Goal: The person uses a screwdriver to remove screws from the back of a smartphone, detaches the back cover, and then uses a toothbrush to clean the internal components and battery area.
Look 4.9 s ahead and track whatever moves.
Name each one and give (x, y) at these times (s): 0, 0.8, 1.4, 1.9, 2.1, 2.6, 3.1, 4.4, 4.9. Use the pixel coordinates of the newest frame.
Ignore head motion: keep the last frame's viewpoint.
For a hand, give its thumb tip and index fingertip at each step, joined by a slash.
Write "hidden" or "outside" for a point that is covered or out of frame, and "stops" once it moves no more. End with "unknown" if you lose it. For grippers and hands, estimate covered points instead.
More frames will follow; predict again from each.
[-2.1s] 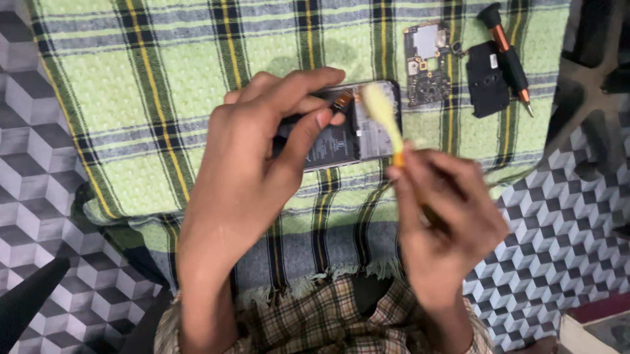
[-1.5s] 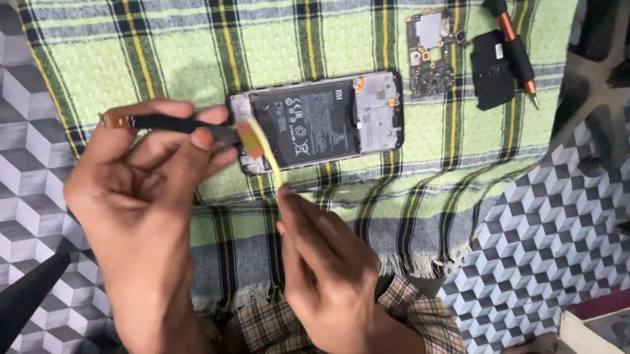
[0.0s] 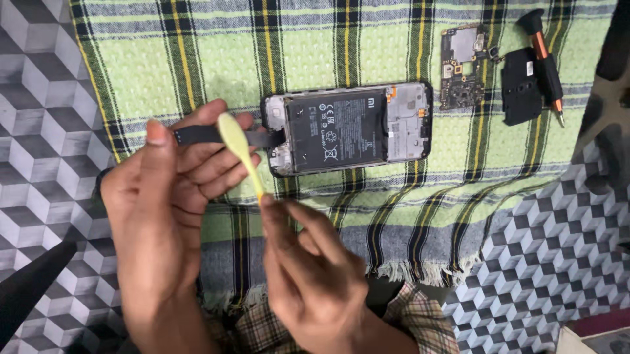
yellow toothbrush: (258, 187) (320, 222) (307, 193) (366, 173) (363, 175) (373, 165) (368, 170) (359, 174) (298, 178)
left hand: (143, 124)/(218, 120) (257, 165)/(253, 135) (367, 234)/(354, 193) (352, 235)/(356, 185) (353, 234)/(358, 182) (354, 231)/(360, 186) (358, 227)/(357, 182) (327, 213)/(315, 174) (350, 216)/(342, 182)
right hand: (267, 229)/(262, 202) (331, 258)/(331, 236) (336, 235)/(330, 214) (377, 223)/(377, 194) (379, 224)/(379, 195) (378, 217)/(380, 187) (379, 215)/(383, 190) (368, 212)/(363, 190) (314, 233)/(308, 198)

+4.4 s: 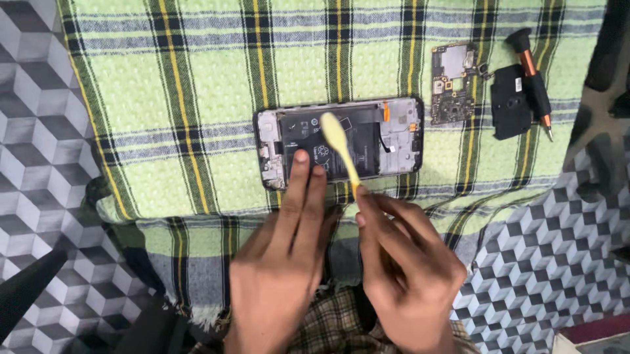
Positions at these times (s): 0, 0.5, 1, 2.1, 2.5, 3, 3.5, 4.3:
yellow toothbrush: (353, 179) (293, 184) (292, 217) (589, 109) (585, 116) (574, 110) (375, 230) (313, 224)
small table with green plaid cloth: (330, 74) (330, 74) (330, 74) (318, 63) (325, 59) (311, 57) (340, 51) (340, 51)
left hand: (322, 218)/(310, 179) (343, 220)/(335, 187) (331, 211)/(347, 192) (88, 168)/(129, 123) (93, 179)/(140, 129) (128, 159)/(114, 111) (288, 152)/(274, 70) (306, 131)/outside
right hand: (363, 217)/(358, 194) (310, 239)/(303, 204) (309, 267)/(301, 235) (582, 133)/(553, 124) (578, 135)/(550, 122) (578, 135)/(549, 128) (405, 233)/(386, 238) (333, 253)/(326, 229)

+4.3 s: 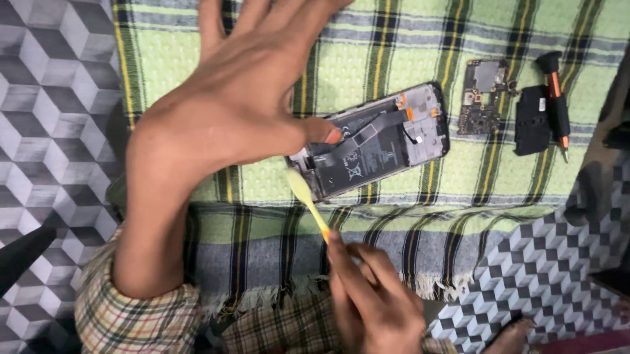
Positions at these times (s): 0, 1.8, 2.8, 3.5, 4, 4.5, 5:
yellow toothbrush: (324, 229) (305, 187) (320, 208) (322, 179) (324, 209) (338, 226) (350, 216)
opened smartphone with battery: (366, 143) (369, 143) (362, 136) (366, 131) (364, 128) (365, 126) (369, 130)
left hand: (331, 134)/outside (330, 132)/outside (325, 128)/outside (325, 125)/outside (321, 123)/outside (326, 124)/outside (330, 124)/outside
right hand: (341, 261)/(338, 236) (325, 242)/(319, 206) (332, 230)/(326, 200) (334, 237)/(334, 202) (343, 251)/(336, 227) (353, 253)/(349, 230) (365, 242)/(361, 222)

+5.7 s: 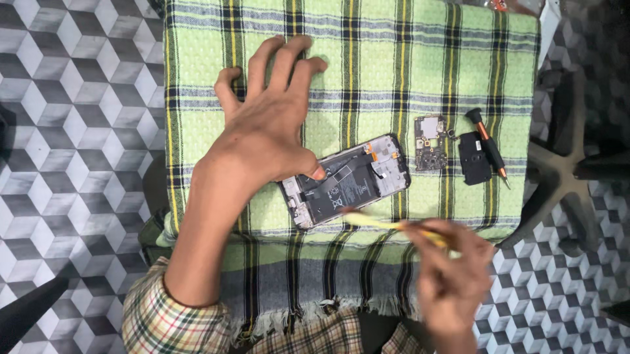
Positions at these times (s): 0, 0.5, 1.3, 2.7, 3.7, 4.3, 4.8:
yellow toothbrush: (399, 226) (413, 200) (378, 209) (325, 256) (306, 231) (322, 245) (315, 257)
right hand: (424, 245)/(408, 223) (434, 204)/(419, 200) (410, 219)/(390, 215) (353, 296)/(338, 263) (324, 291)/(318, 257) (333, 295)/(321, 252) (332, 305)/(320, 269)

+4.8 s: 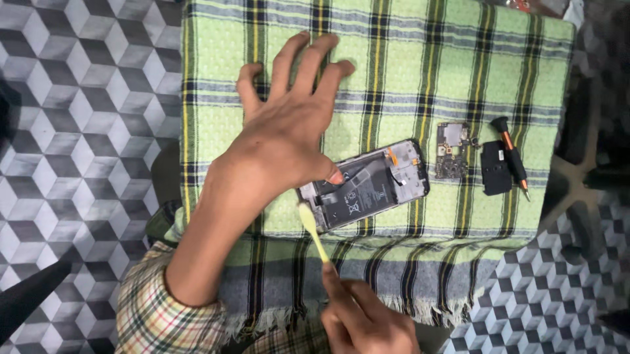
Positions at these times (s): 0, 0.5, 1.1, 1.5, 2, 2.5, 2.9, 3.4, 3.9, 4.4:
yellow toothbrush: (324, 256) (328, 265) (333, 271) (336, 281) (330, 265) (330, 273) (317, 228) (316, 228) (314, 250) (341, 274)
left hand: (333, 181)/(349, 67) (332, 179)/(347, 66) (331, 181)/(346, 68) (329, 180)/(345, 72) (328, 181)/(343, 68) (327, 181)/(341, 65) (332, 182)/(345, 68) (318, 176)/(342, 68) (319, 177)/(347, 64) (322, 181)/(345, 68)
right hand: (338, 304)/(329, 268) (342, 311)/(333, 277) (352, 308)/(343, 278) (364, 313)/(348, 292) (351, 306)/(341, 277) (347, 309)/(335, 280) (321, 273)/(320, 242) (319, 272)/(318, 238) (321, 296)/(317, 257) (352, 312)/(342, 284)

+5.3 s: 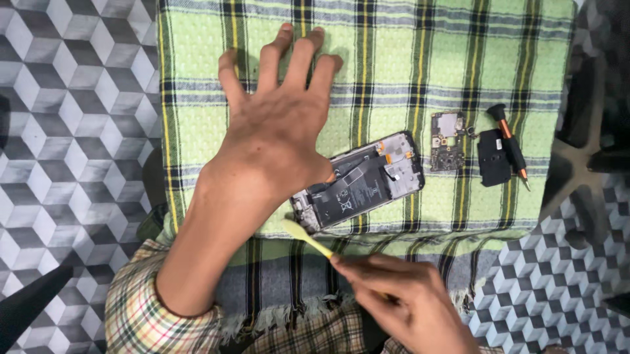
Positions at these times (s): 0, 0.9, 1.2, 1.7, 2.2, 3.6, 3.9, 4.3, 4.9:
yellow toothbrush: (330, 255) (330, 253) (423, 240) (431, 212) (426, 198) (431, 216) (419, 187) (399, 193) (431, 194)
left hand: (317, 177)/(329, 62) (302, 177)/(327, 72) (304, 178)/(329, 73) (309, 180)/(330, 72) (306, 179)/(328, 70) (376, 220)/(378, 147) (374, 223)/(373, 146) (375, 222)/(376, 136) (374, 223)/(368, 136)
right hand: (360, 290)/(343, 267) (353, 294)/(340, 274) (440, 269)/(430, 251) (451, 252)/(442, 222) (444, 249)/(435, 216) (438, 243)/(440, 221) (426, 217)/(421, 204) (423, 211)/(414, 196) (434, 224)/(424, 222)

